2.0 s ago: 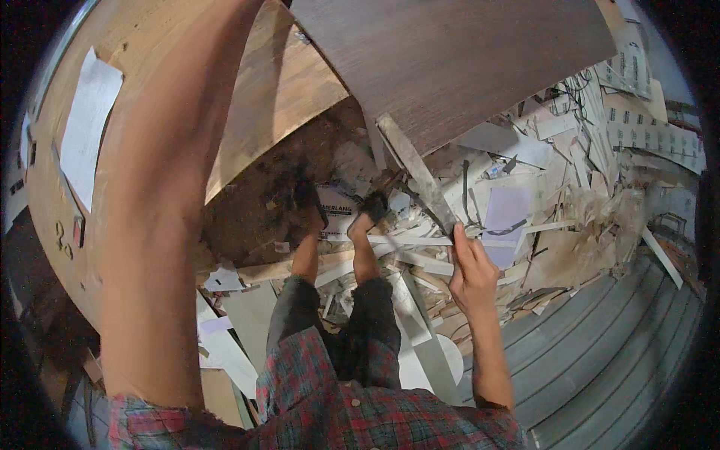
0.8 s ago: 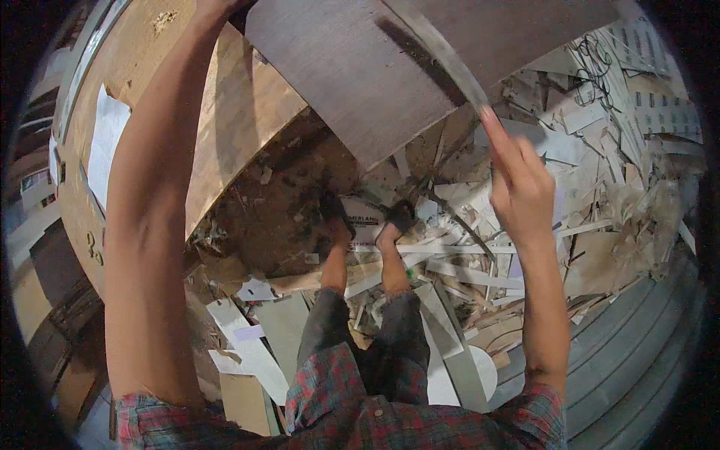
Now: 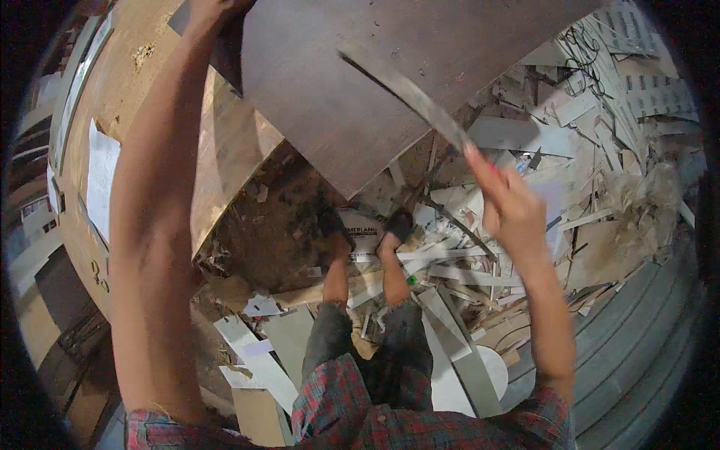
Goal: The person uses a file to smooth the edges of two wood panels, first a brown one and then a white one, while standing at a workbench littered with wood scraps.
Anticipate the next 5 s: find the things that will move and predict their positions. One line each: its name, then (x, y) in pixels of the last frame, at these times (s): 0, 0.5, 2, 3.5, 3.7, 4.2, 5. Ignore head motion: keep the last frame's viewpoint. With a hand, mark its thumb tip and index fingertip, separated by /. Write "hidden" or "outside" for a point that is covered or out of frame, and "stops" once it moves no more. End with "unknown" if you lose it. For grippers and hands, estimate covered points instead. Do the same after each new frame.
flat metal file with red handle: (433, 112) (453, 97) (496, 63) (525, 60) (517, 28) (554, 20) (566, 30)
wood panel with one brown and one white face: (388, 51) (388, 48) (363, 23) (385, 18) (382, 23) (382, 21) (386, 13)
right hand: (490, 199)/(467, 159) (508, 176)/(489, 134) (542, 142)/(530, 101) (572, 126)/(560, 92) (562, 98)/(549, 62) (586, 86)/(580, 49) (597, 86)/(586, 59)

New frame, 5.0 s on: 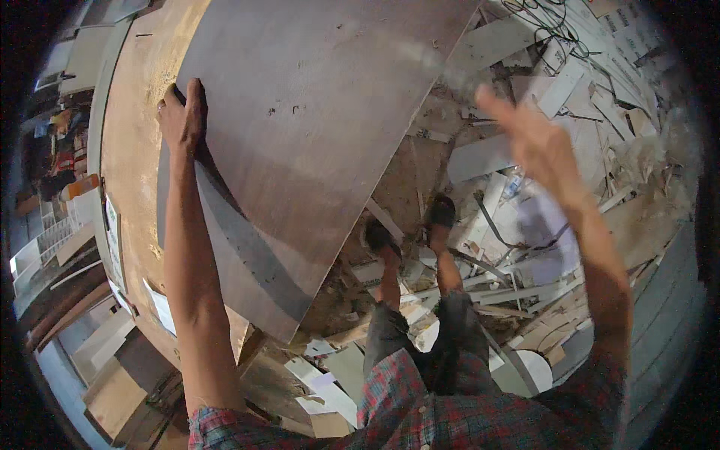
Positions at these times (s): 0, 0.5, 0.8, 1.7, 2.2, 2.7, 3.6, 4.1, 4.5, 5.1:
flat metal file with red handle: (452, 74) (421, 156) (591, 11) (589, 132) (557, 276) (565, 214) (558, 117) (581, 9) hidden hidden
wood panel with one brown and one white face: (298, 124) (290, 107) (292, 107) (292, 107) (292, 107) (292, 107) (259, 88) (103, 33) (96, 53) (134, 110)
left hand: (197, 79)/(172, 85) (198, 92)/(174, 85) (415, 43)/(373, 2) (276, 337)/(256, 338) (507, 282)/(509, 246) (283, 106)/(247, 102) (397, 103)/(397, 37) unknown
right hand: (519, 131)/(490, 105) (496, 177)/(463, 148) (603, 77)/(600, 55) (598, 174)/(596, 149) (557, 295)/(552, 286) (577, 281)/(571, 282) (566, 144)/(560, 139) (579, 48)/(571, 39) unknown

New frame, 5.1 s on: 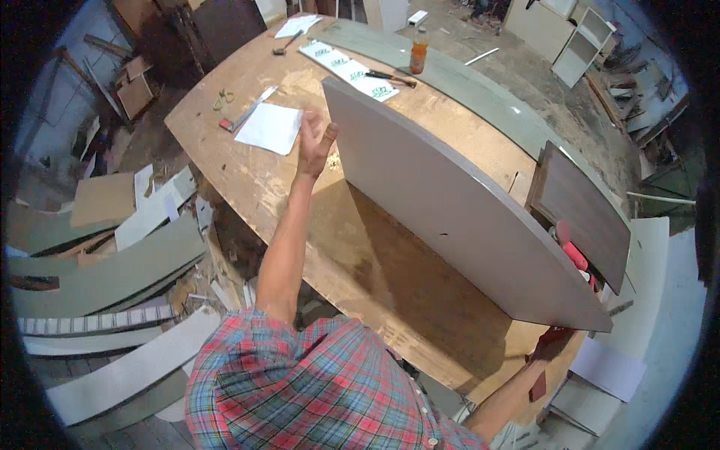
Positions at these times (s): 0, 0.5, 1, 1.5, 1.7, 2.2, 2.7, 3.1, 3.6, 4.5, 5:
flat metal file with red handle: (559, 333) (581, 323) (511, 349) (508, 340) (510, 341) (469, 435) outside (364, 435) (303, 444) (345, 440) (333, 390)
wood panel with one brown and one white face: (450, 214) (435, 244) (396, 300) (392, 293) (391, 293) (407, 284) stops
left hand: (343, 122)/(324, 108) (350, 133)/(333, 128) (316, 207)/(295, 205) (313, 208)/(299, 206) (313, 212)/(306, 205) (401, 300)/(400, 275) (391, 326)/(407, 311) (382, 312)/(389, 302) (387, 306)/(395, 297) (351, 300)/(366, 282) (292, 257)/(301, 241)
right hand: (572, 329)/(578, 319) (575, 332)/(567, 327) (502, 347)/(493, 352) (496, 340)/(491, 347) (498, 348)/(492, 353) (463, 435)/(465, 428) outside (348, 439)/(353, 432) (315, 449)/(316, 444) (331, 441)/(331, 437) (309, 410)/(321, 407)

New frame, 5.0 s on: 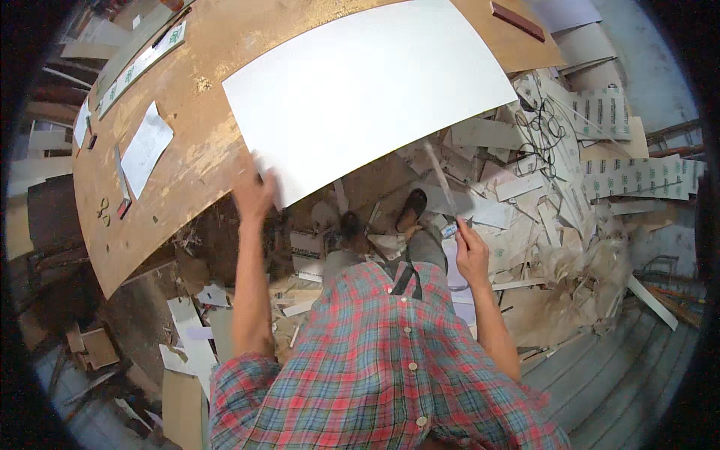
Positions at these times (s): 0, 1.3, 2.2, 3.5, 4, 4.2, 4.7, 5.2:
flat metal file with red handle: (448, 196) (524, 142) (504, 156) (485, 109) (496, 126) (496, 107) (500, 110) (502, 103)
left hand: (277, 169)/(265, 152) (433, 49)/(433, 30) (498, 108)/(501, 101) (448, 52)/(449, 35) stops
right hand: (463, 236)/(464, 218) (532, 175)/(532, 161) (504, 184)/(506, 174) (510, 153)/(503, 130) (519, 157)/(513, 137) (518, 145)/(511, 124) (522, 145)/(515, 124) (522, 139)/(516, 120)

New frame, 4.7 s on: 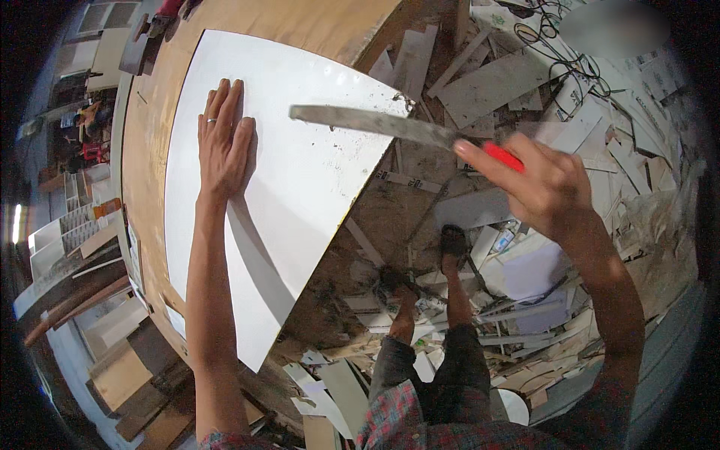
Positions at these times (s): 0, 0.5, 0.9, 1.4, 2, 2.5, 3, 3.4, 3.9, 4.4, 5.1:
flat metal file with red handle: (414, 130) (406, 113) (397, 112) (400, 112) (522, 196) (573, 189) (440, 154) (471, 244) (326, 350) (296, 345) (277, 348)
left hand: (250, 118)/(240, 82) (250, 118)/(238, 82) (249, 119)/(238, 82) (249, 119)/(238, 83) (436, 207)/(427, 140) (472, 319)/(473, 283) (224, 227)/(209, 199) (254, 261)/(237, 229) (217, 317)/(199, 298) unknown
right hand: (507, 169)/(461, 143) (505, 155)/(458, 132) (496, 150)/(448, 128) (494, 150)/(446, 129) (548, 247)/(544, 227) (563, 257)/(568, 232) (470, 238)/(470, 196) (462, 305)/(478, 270) (350, 390)/(342, 375) (322, 382)/(309, 368) (303, 381)/(291, 368)

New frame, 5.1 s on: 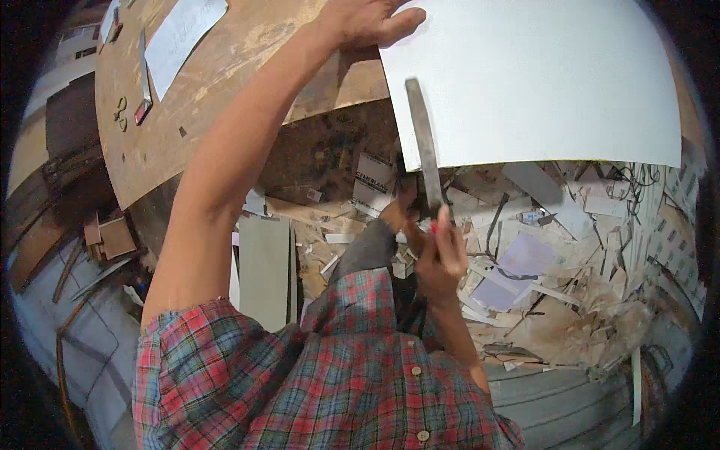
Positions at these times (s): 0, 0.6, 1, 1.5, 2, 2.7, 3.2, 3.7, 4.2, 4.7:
flat metal file with red handle: (429, 157) (439, 157) (423, 149) (456, 204) (447, 172) (521, 113) (526, 120) (520, 151) (495, 168) (605, 179)
left hand: (418, 13)/outside (420, 12)/outside (423, 11)/outside outside outside outside outside outside outside (447, 241)/(485, 218)
right hand: (433, 231)/(447, 203) (427, 226)/(444, 203) (417, 222)/(428, 197) (467, 270)/(469, 247) (473, 243)/(468, 209) (503, 198)/(513, 167) (511, 206)/(519, 175) (523, 216)/(526, 191) (515, 234)/(516, 205) (569, 229)/(584, 209)

